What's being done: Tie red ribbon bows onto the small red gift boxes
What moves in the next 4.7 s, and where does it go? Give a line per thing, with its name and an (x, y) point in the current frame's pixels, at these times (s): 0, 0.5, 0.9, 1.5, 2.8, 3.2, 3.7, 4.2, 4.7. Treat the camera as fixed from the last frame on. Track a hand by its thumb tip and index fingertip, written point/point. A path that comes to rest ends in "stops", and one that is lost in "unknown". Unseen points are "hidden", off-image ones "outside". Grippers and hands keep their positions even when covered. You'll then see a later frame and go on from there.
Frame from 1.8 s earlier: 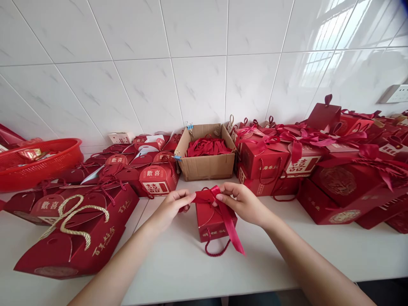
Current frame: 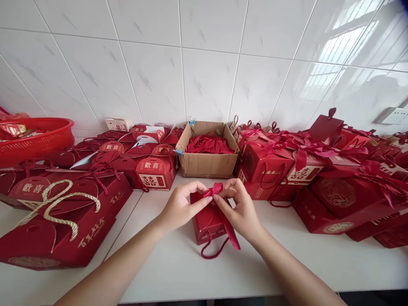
red satin ribbon: (213, 195) (212, 197) (213, 197) (212, 199) (212, 210) (212, 209) (208, 215) (205, 220) (210, 213)
left hand: (211, 197)/(210, 196) (210, 198)/(208, 201) (207, 195)/(209, 200) (209, 203)/(209, 202) (204, 203)/(207, 180) (203, 204)/(207, 184) (203, 203)/(205, 180) (199, 201)/(203, 181) (204, 201)/(209, 192)
right hand: (215, 196)/(218, 194) (215, 204)/(210, 199) (215, 199)/(215, 209) (213, 200)/(209, 208) (219, 205)/(216, 199) (219, 206)/(213, 204) (229, 213)/(207, 218) (231, 221)/(207, 232) (222, 210)/(215, 207)

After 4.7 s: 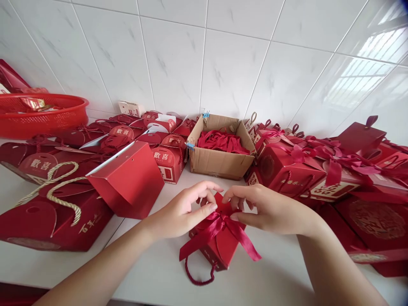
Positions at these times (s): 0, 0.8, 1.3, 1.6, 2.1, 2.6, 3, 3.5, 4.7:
red satin ribbon: (221, 218) (225, 217) (229, 218) (230, 220) (230, 216) (230, 217) (226, 215) (216, 216) (211, 219)
left hand: (216, 204)/(221, 194) (219, 208)/(223, 210) (228, 215)/(226, 219) (228, 219)/(225, 223) (228, 213)/(224, 220) (227, 218)/(219, 221) (223, 211)/(219, 216) (216, 196)/(218, 196) (211, 194)/(202, 190)
right hand: (235, 218)/(227, 212) (239, 214)/(224, 220) (242, 213)/(237, 216) (243, 209)/(242, 212) (243, 207)/(239, 207) (245, 203)/(246, 205) (243, 206)/(236, 206) (223, 212)/(220, 213) (217, 220)/(220, 222)

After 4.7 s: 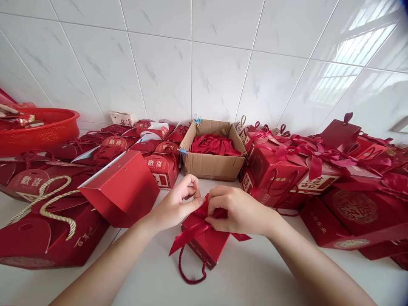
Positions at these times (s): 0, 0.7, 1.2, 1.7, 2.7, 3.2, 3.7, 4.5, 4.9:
small red gift box with cord handles: (207, 235) (207, 235) (207, 235) (214, 229) (397, 94) (335, 128) (344, 135) stops
red satin ribbon: (205, 221) (208, 220) (208, 220) (208, 219) outside (340, 107) (354, 114) stops
plain red tapered gift box: (122, 190) (122, 190) (122, 190) (122, 190) (122, 190) (122, 190) (122, 190) (126, 190) (152, 204)
left hand: (204, 196)/(196, 194) (199, 180)/(200, 186) (207, 186)/(207, 195) (211, 190)/(210, 199) (214, 197)/(208, 206) (214, 196)/(211, 207) (214, 196)/(212, 207) (121, 179)/(108, 161) (146, 195)/(134, 170)
right hand: (211, 222)/(215, 223) (225, 192)/(219, 199) (239, 223)/(210, 188) (196, 256)/(195, 206) (370, 107)/(365, 79) (324, 121)/(335, 109) (331, 118)/(371, 100) (223, 198)/(222, 177) (224, 201)/(226, 181)

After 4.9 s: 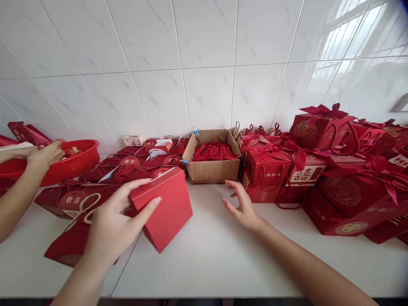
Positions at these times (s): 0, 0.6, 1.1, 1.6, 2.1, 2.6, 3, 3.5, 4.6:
plain red tapered gift box: (164, 208) (215, 211) (214, 219) (215, 223) (214, 226) (213, 227) (213, 225) (212, 221) (223, 167)
open cardboard box of red straps: (212, 157) (212, 157) (212, 157) (209, 157) (209, 155) (208, 153) (208, 154) (209, 141) (209, 141)
red leather handle strap: hidden hidden hidden hidden hidden hidden hidden (196, 146) (203, 162)
left hand: (158, 200)/(148, 182) (208, 198)/(204, 193) (188, 188)/(211, 192) (210, 177)/(208, 177) (209, 195)/(212, 192) (215, 188)/(210, 193) (209, 182)/(208, 181) (186, 143)/(190, 139) (194, 158)/(199, 146)
right hand: (225, 201)/(224, 183) (226, 202)/(225, 199) (224, 208)/(222, 206) (224, 210)/(223, 211) (223, 205)/(225, 207) (220, 204)/(220, 207) (220, 203)/(221, 206) (218, 197)/(215, 199) (223, 142)/(224, 146)

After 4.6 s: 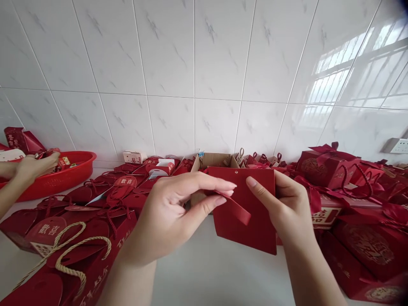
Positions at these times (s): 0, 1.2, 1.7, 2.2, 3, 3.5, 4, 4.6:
plain red tapered gift box: (245, 208) (216, 229) stops
red leather handle strap: (235, 209) (273, 271) (284, 271) (281, 245) (244, 203) (230, 211) (226, 221) (213, 254)
left hand: (221, 200)/(232, 190) (250, 240)/(230, 202) unknown
right hand: (249, 181)/(247, 183) (251, 253)/(245, 242) (257, 234)/(268, 244) (258, 207)/(262, 215) (248, 185)/(251, 196) (247, 189)/(244, 194) (258, 194)/(250, 179) (253, 212)/(255, 216)

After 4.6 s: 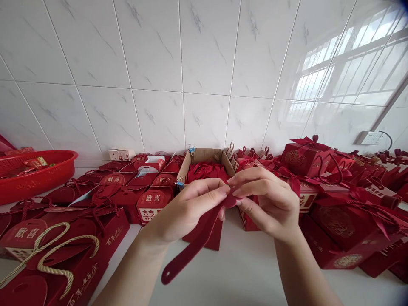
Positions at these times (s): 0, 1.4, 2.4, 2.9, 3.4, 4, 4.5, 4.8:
plain red tapered gift box: (204, 224) (204, 224) (203, 221) (203, 219) (218, 215) (218, 208) (220, 206) (228, 193)
red leather handle strap: (198, 238) (197, 208) (197, 211) (198, 209) (201, 195) (206, 200) (211, 212) (216, 211)
left hand: (229, 187)/(231, 205) (206, 196)/(209, 182) (202, 199)/(203, 196) (206, 195)/(203, 199) (209, 172)/(206, 177) (212, 175)/(204, 169) (211, 185)/(210, 181) (191, 183)/(198, 174)
right hand: (236, 199)/(236, 201) (227, 210)/(226, 208) (221, 213)/(212, 218) (218, 203)/(212, 208) (224, 185)/(218, 188) (221, 184)/(218, 180) (222, 187)/(233, 179) (235, 178)/(250, 180)

